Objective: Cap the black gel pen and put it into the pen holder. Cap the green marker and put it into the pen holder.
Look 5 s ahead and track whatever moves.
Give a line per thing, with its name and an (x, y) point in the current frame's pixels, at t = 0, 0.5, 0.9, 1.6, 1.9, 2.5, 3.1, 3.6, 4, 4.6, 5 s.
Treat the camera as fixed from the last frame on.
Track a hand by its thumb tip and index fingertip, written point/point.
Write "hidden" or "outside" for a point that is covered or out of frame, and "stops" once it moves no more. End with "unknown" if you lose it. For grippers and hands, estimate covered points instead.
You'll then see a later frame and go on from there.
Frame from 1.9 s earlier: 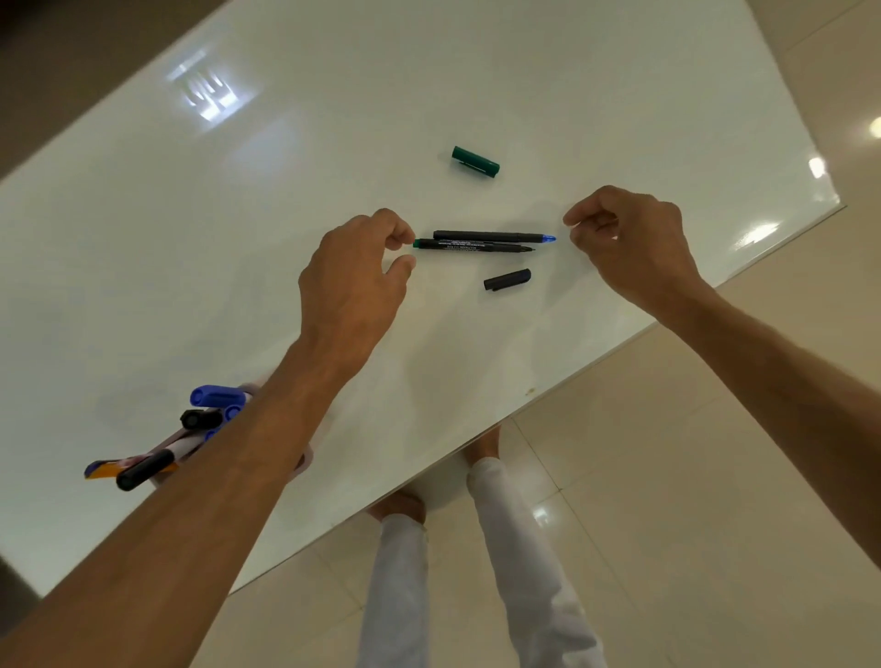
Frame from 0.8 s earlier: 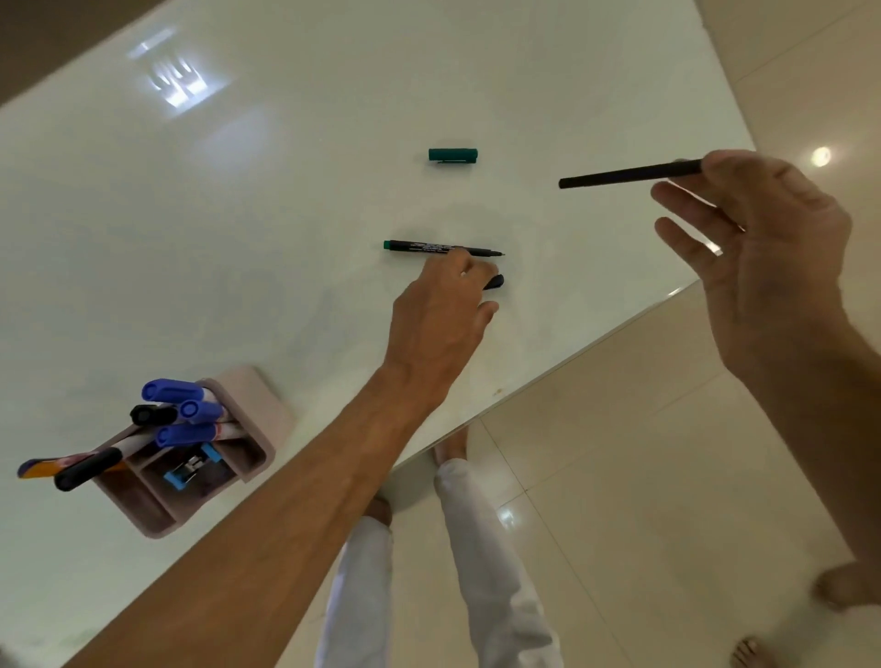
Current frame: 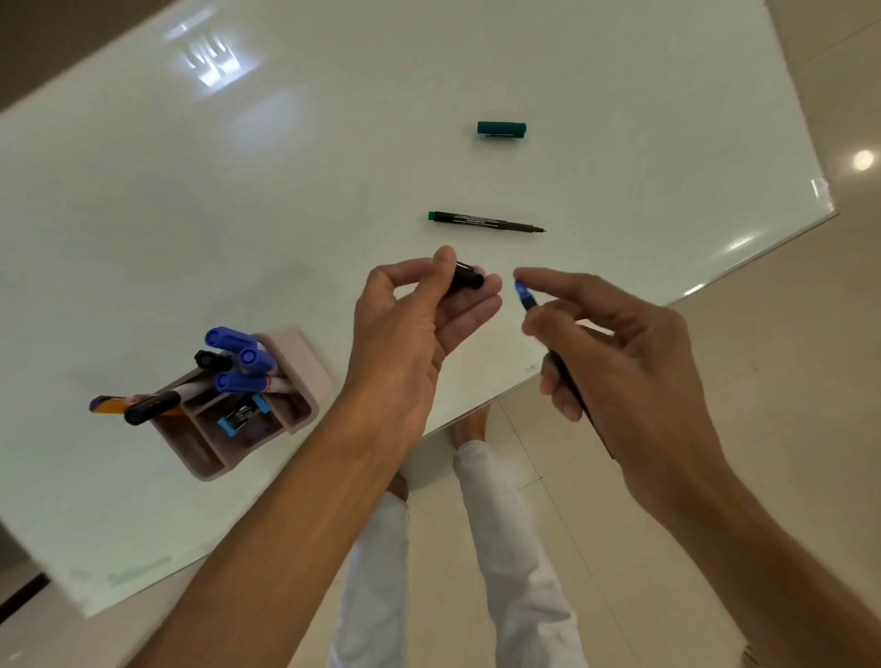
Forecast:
black gel pen: (562, 369) (395, 362) (273, 415) (79, 535) (145, 557) (86, 473) (161, 435) stops
black pen cap: (465, 277) (372, 323) (276, 368) (78, 489) (116, 528) (34, 462) (87, 437) (126, 419) stops
green marker with black barrel: (486, 222) (486, 222) (486, 222) (486, 222) (486, 222) (486, 222) (486, 222) (484, 243) (628, 239) (698, 293) (561, 328)
green marker cap: (501, 129) (501, 129) (501, 129) (501, 129) (501, 129) (501, 129) (501, 129) (501, 129) (501, 129) (479, 251) (423, 289)
left hand: (444, 254)/(440, 260) (357, 328)/(351, 318) (199, 375)/(220, 362) outside (17, 560)/(38, 571) outside (45, 395)/(41, 383) (232, 247)/(227, 252) (465, 182)/(459, 136) (484, 222)/(476, 217) (392, 290)/(393, 278)
right hand: (542, 317)/(526, 281) (401, 372)/(389, 348) (260, 432)/(246, 412) (29, 579)/(7, 561) (46, 588)/(62, 579) (238, 408)/(241, 404) (419, 333)/(423, 309) (498, 251)/(507, 249) (652, 252)/(654, 241) (677, 296)/(674, 277) (538, 334)/(527, 307)

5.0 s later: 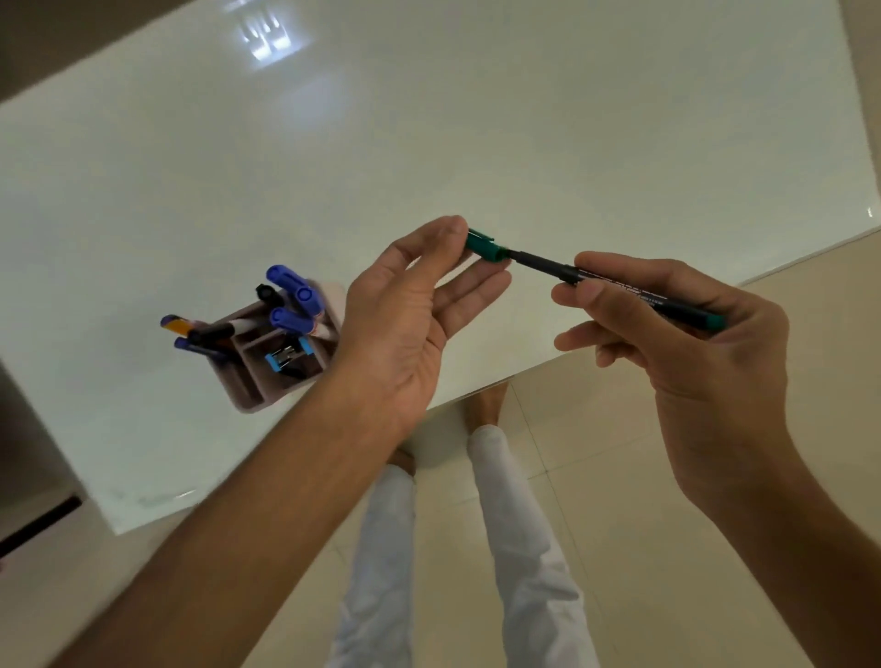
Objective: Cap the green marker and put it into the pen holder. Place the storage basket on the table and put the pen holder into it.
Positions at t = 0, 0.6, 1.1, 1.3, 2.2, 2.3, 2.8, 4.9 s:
green marker with black barrel: (614, 288) (370, 330) (168, 421) (156, 438) (201, 384) (206, 385) (324, 312) hidden
green marker cap: (480, 245) (268, 294) (121, 416) (101, 441) (184, 361) (185, 365) (301, 284) hidden
pink pen holder with pens: (275, 351) (275, 351) (275, 351) (275, 351) (275, 351) (278, 341) (378, 266) hidden
left hand: (455, 240)/(454, 231) (228, 292)/(237, 286) (92, 421)/(99, 413) (71, 443)/(80, 437) (175, 374)/(158, 355) (181, 384)/(161, 365) (247, 396)/(243, 386) (245, 416)/(250, 406)
right hand: (594, 287)/(585, 263) (346, 340)/(339, 310) (138, 433)/(135, 414) (122, 454)/(118, 438) (355, 334)/(367, 331) (347, 336)/(360, 333) (450, 242)/(468, 264) (383, 326)/(378, 340)

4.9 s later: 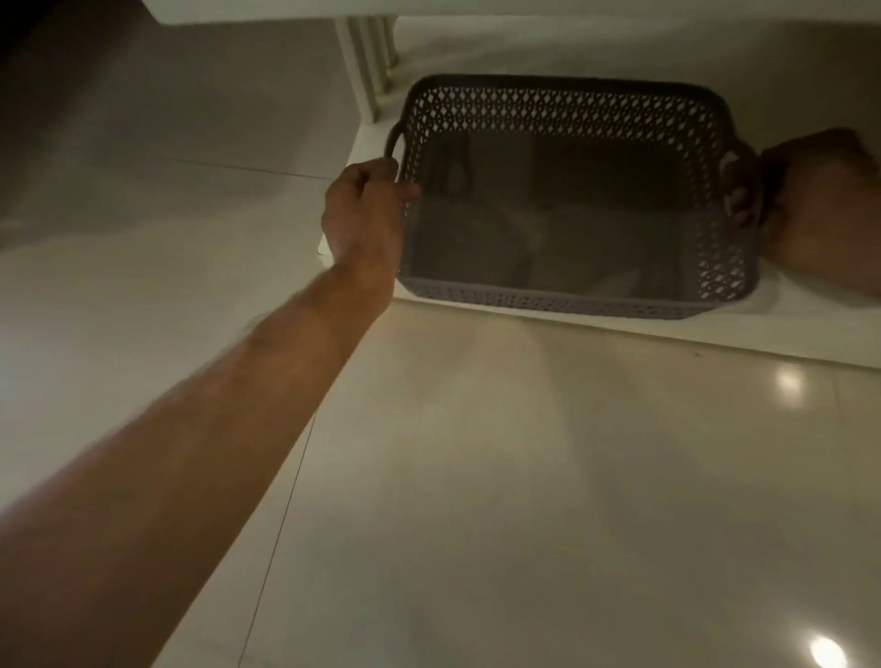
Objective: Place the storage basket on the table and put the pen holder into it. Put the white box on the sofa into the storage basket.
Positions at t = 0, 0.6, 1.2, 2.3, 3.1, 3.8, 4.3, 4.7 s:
gray perforated storage basket: (567, 200) outside hidden outside outside outside stops
left hand: (389, 170)/(405, 173) outside unknown

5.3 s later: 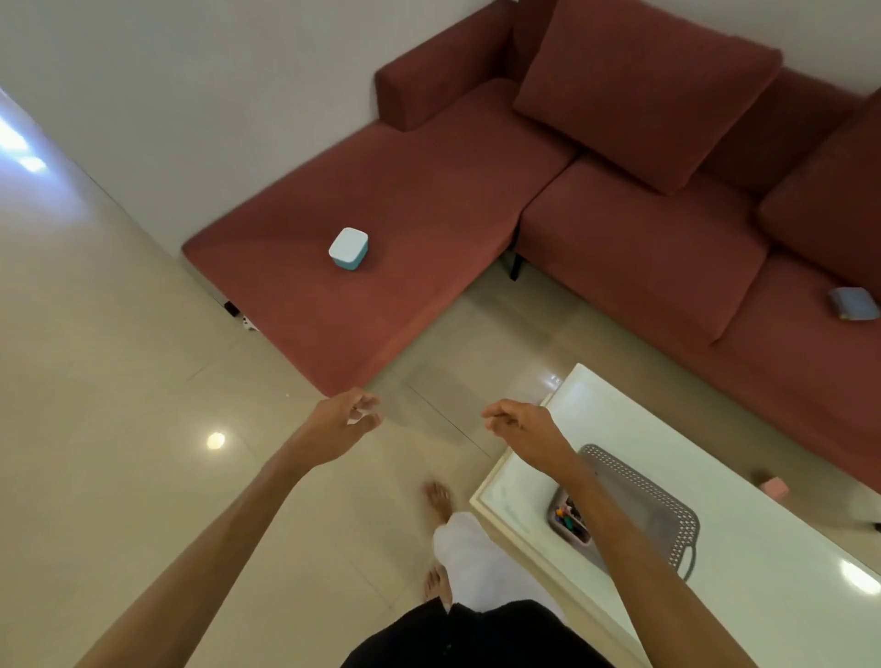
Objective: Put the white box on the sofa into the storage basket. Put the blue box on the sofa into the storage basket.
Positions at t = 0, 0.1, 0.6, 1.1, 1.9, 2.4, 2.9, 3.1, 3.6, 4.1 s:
white-lidded teal box: (348, 248) (348, 248) (348, 248) (349, 247) (517, 358) (637, 491) (597, 471) stops
left hand: (377, 412)/(375, 400) (367, 396)/(365, 387) (332, 285)/(329, 289) (353, 244)/(328, 244) (526, 324)/(522, 338) (596, 367)/(592, 371) (587, 339)/(592, 341) (625, 316)/(626, 319) (675, 191)/(671, 201) (741, 172)/(736, 181)
right hand: (493, 420)/(481, 419) (477, 404)/(466, 403) (423, 300)/(418, 302) (417, 286)/(412, 286) (538, 343)/(540, 350) (653, 484)/(666, 492) (630, 470)/(632, 462) (645, 390)/(642, 388) (698, 270)/(694, 272) (803, 277)/(797, 280)

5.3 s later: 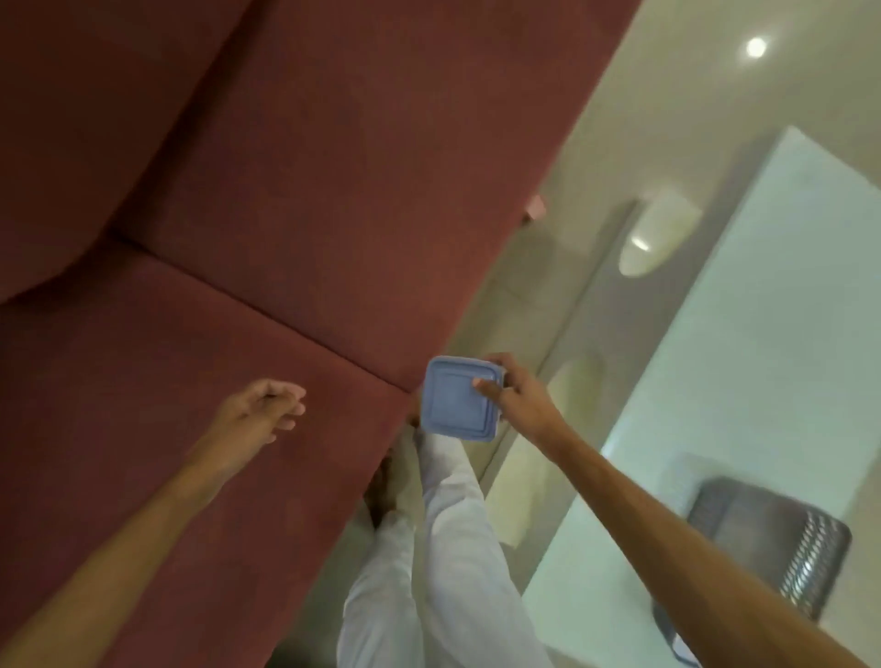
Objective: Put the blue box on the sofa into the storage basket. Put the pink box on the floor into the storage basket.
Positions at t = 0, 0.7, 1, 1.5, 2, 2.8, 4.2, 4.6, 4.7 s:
blue square box: (461, 398) (836, 627) (755, 562) (734, 566) hidden hidden (733, 590) stops
small pink box: (535, 208) (535, 208) (535, 208) (535, 208) (535, 208) (546, 218) outside outside outside
left hand: (292, 401)/(305, 399) (564, 484)/(560, 490) (582, 448)/(575, 454) (598, 398)/(584, 401) (600, 238)/(585, 242) (555, 239)/(540, 198) outside outside outside
right hand: (475, 382)/(480, 367) (843, 638)/(854, 611) (763, 589)/(779, 557) (746, 554)/(739, 525) (744, 286)/(731, 274) (624, 287)/(621, 281) outside outside outside

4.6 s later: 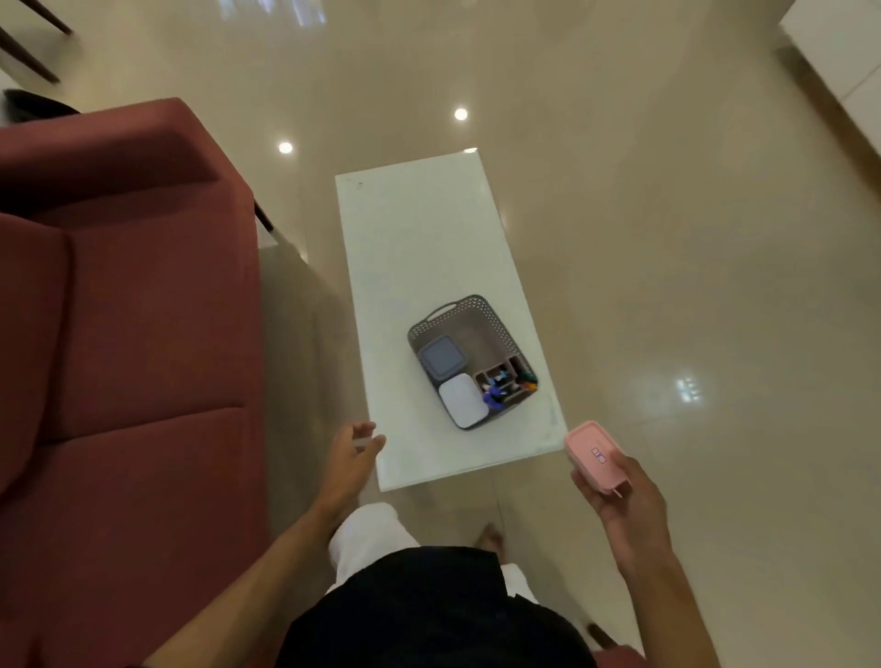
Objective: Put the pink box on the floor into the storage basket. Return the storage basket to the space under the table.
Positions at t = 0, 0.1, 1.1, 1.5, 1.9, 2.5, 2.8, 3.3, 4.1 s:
green marker with black barrel: hidden hidden hidden hidden (505, 349) (505, 349) (505, 349) (587, 337) (692, 365)
green marker cap: (524, 372) (524, 372) (524, 372) (524, 372) (524, 372) (524, 372) (524, 372) (585, 362) (690, 388)
pink pen holder with pens: (504, 384) (504, 384) (504, 384) (504, 384) (504, 384) (504, 384) (504, 384) (562, 363) (665, 388)
gray perforated storage basket: (472, 361) (472, 361) (472, 361) (472, 361) (472, 361) (472, 361) (459, 366) (527, 338) (630, 361)
white-lidded teal box: (464, 399) (464, 399) (464, 399) (464, 399) (464, 399) (464, 399) (464, 399) (518, 373) (628, 397)
blue square box: (442, 358) (442, 358) (442, 358) (442, 358) (442, 358) (442, 358) (442, 358) (513, 331) (620, 359)
small pink box: (596, 457) (636, 459) (591, 244) (479, 290) (452, 322) (415, 349) (415, 349) (493, 308) (598, 339)
left hand: (380, 438)/(375, 429) (410, 441)/(405, 434) (500, 427)/(507, 432) (509, 410)/(512, 421) (502, 415)/(496, 417) (501, 417)/(493, 421) (502, 413)/(496, 411) (558, 396)/(554, 391) (659, 416)/(653, 409)
right hand: (607, 461)/(600, 461) (656, 460)/(645, 461) (598, 238)/(591, 242) (486, 284)/(478, 284) (461, 314)/(451, 315) (425, 322)/(418, 322) (419, 327)/(418, 329) (509, 281)/(510, 287) (602, 315)/(601, 319)

